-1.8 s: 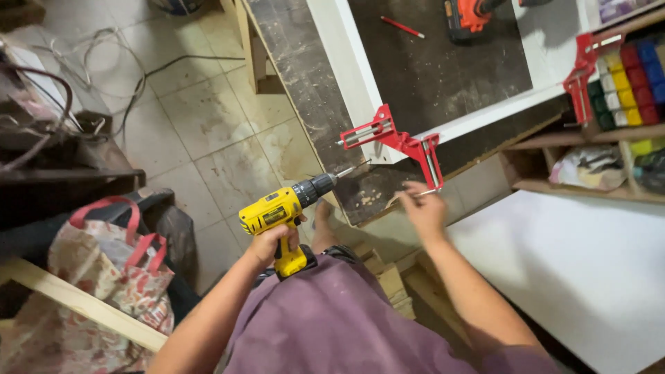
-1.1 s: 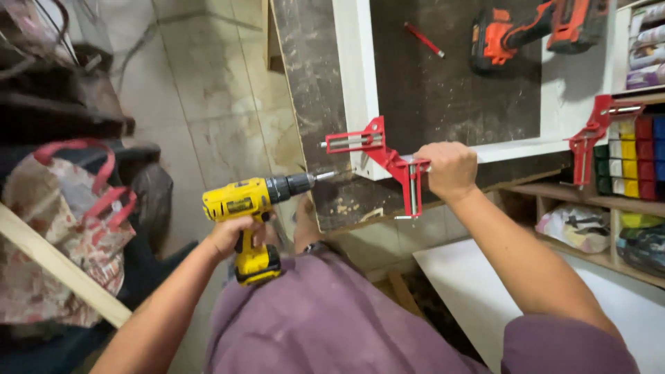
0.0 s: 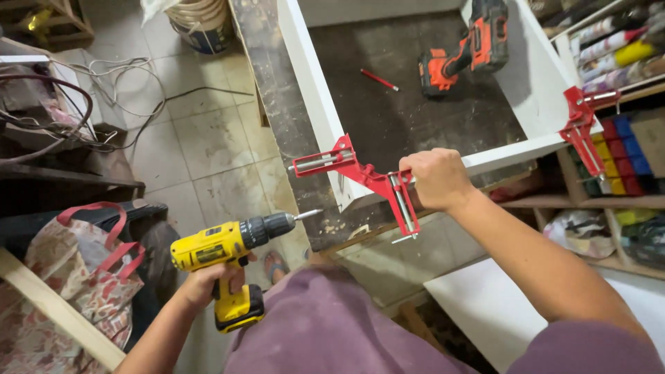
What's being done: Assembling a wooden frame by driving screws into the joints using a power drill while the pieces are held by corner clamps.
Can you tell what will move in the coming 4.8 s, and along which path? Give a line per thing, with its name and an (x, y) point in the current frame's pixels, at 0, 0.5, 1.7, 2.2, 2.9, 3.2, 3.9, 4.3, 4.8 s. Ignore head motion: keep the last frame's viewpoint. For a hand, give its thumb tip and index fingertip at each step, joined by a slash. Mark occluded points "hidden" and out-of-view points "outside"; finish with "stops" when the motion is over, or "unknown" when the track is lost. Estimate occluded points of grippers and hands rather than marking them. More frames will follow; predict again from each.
yellow cordless drill: (216, 247) (209, 251) (188, 190) (189, 186) (228, 238) (242, 239) (243, 242) (238, 231) (240, 224)
left hand: (233, 272)/(253, 258) (232, 278)/(254, 258) (232, 222)/(256, 196) (230, 217)/(256, 191) (254, 263)/(251, 276) (258, 265)/(254, 279) (260, 266)/(255, 278) (258, 253)/(252, 268) (261, 242)/(253, 256)
right hand: (421, 180)/(413, 179) (421, 162)/(431, 127) (440, 34)/outside (427, 22)/outside (417, 150)/(418, 156) (412, 181)/(404, 190) (369, 198)/(398, 182) (376, 177)/(390, 170) (408, 183)/(424, 180)

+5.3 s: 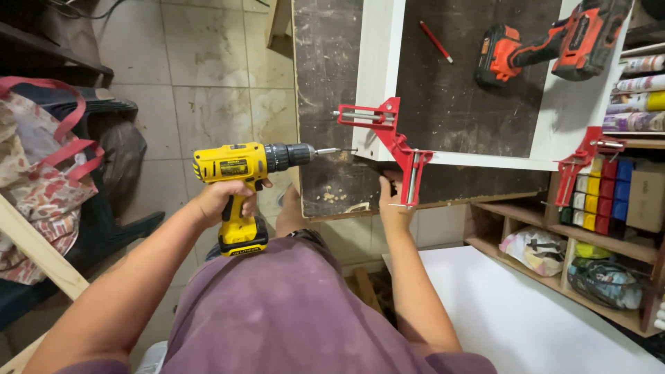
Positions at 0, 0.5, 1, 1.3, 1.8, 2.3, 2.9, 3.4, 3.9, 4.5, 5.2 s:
yellow cordless drill: (236, 165) (236, 152) (236, 142) (239, 140) (245, 138) (248, 143) (251, 144) (256, 143) (257, 142) (161, 177) outside
left hand: (255, 191)/(242, 206) (251, 182)/(242, 197) (252, 172)/(240, 181) (254, 171)/(241, 174) (258, 170)/(248, 175) (262, 172)/(250, 177) (266, 172)/(255, 180) (269, 171)/(257, 180) (271, 167)/(261, 177) (186, 204)/(202, 201) (1, 168)/outside
right hand: (380, 178)/(396, 184) (432, 156)/(426, 144) (431, 157)/(426, 154) (431, 158)/(426, 155) (431, 157)/(427, 157) (432, 158)/(428, 159) (431, 157)/(428, 159) (430, 155)/(427, 158) (431, 153)/(430, 158) (370, 176)/(403, 165) (244, 151)/(252, 129)

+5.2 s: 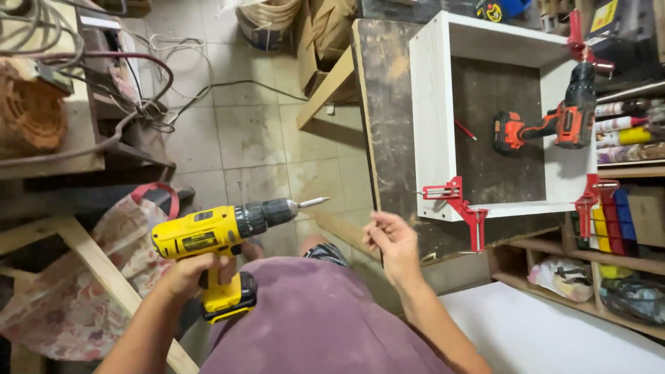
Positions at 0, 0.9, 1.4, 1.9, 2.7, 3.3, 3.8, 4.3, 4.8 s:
yellow cordless drill: (206, 234) (258, 64) outside outside (335, 14) (340, 12) (344, 2) (344, 6) (341, 20)
black screw: (381, 257) (401, 47) outside (401, 5) (422, 43) (421, 48) (422, 53) (431, 0) (430, 23)
left hand: (230, 263)/(224, 273) (270, 84)/(274, 73) outside outside (351, 25)/(352, 28) (356, 20)/(357, 26) (362, 9)/(364, 18) (357, 10)/(361, 19) (356, 23)/(357, 34)
right hand: (371, 230)/(374, 215) (398, 47)/(394, 43) outside (399, 9)/outside (424, 44)/(414, 42) (428, 47)/(416, 48) (428, 53)/(418, 52) (460, 30)/(464, 17) (453, 24)/(443, 22)

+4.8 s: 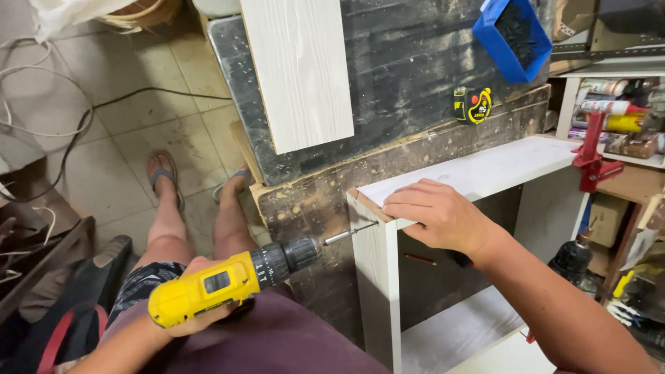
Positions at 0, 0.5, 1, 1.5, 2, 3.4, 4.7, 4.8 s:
yellow cordless drill: (213, 290) (213, 291) (219, 289) (227, 288) (231, 283) (229, 288) (222, 271) (226, 275)
left hand: (237, 304)/(246, 294) (237, 303)/(246, 294) (247, 299)/(255, 290) (253, 298)/(261, 287) (254, 298)/(263, 287) (241, 309)/(240, 293) (254, 289)/(256, 282) (256, 293)/(261, 290)
right hand: (403, 211)/(388, 213) (401, 211)/(387, 213) (401, 210)/(386, 213) (399, 209)/(386, 213) (401, 209)/(386, 214) (416, 199)/(398, 195) (417, 215)/(400, 210) (420, 212)/(398, 209)

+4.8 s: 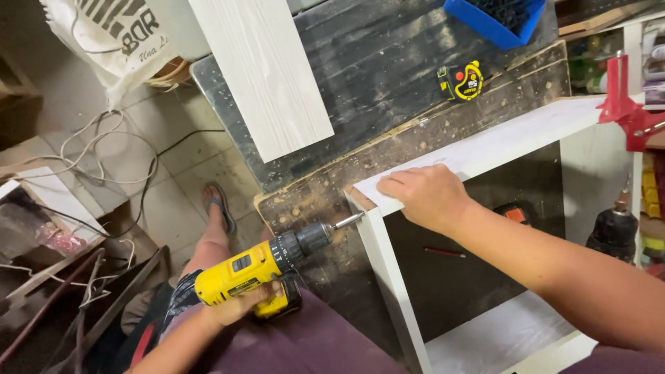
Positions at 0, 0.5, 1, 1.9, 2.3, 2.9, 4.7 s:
yellow cordless drill: (243, 273) (247, 276) (239, 272) (239, 277) (246, 274) (218, 273) (134, 345)
left hand: (271, 288)/(277, 286) (280, 284)/(282, 283) (276, 282)/(277, 290) (272, 287)/(269, 298) (278, 283)/(278, 295) (252, 285)/(208, 225) outside
right hand: (417, 193)/(392, 193) (399, 180)/(387, 186) (396, 181)/(389, 188) (415, 188)/(392, 194) (416, 187)/(394, 195) (395, 211)/(366, 205) (472, 3)/outside

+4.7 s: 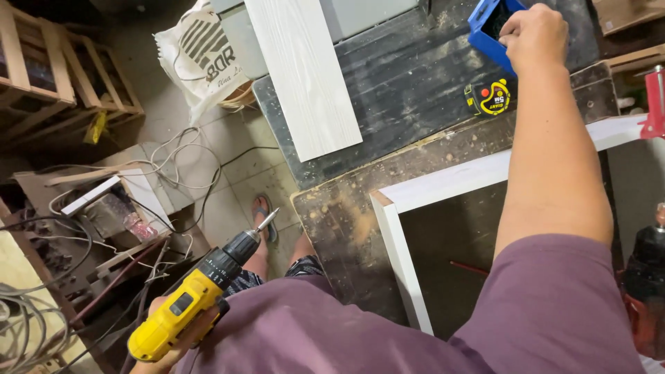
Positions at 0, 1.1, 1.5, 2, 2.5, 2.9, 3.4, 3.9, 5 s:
yellow cordless drill: (182, 311) (131, 319) (31, 367) (69, 341) (247, 250) (273, 253) (276, 259) (281, 257) (286, 267)
black screw: hidden (302, 257) (238, 304) (265, 278) (359, 213) (373, 208) (381, 208) (384, 207) (385, 212)
left hand: (213, 371)/(208, 366) (157, 338)/(162, 321) outside/(80, 367) (76, 366)/(104, 346) (264, 270)/(263, 285) (289, 267)/(286, 284) (294, 273)/(287, 290) (298, 270)/(289, 289) (303, 286)/(310, 288)
right hand: (501, 37)/(505, 33) (312, 249)/(326, 237) (246, 306)/(260, 292) (271, 276)/(275, 266) (359, 210)/(361, 204) (371, 206)/(373, 201) (376, 208)/(378, 203) (380, 206)/(383, 201) (393, 185)/(396, 189)

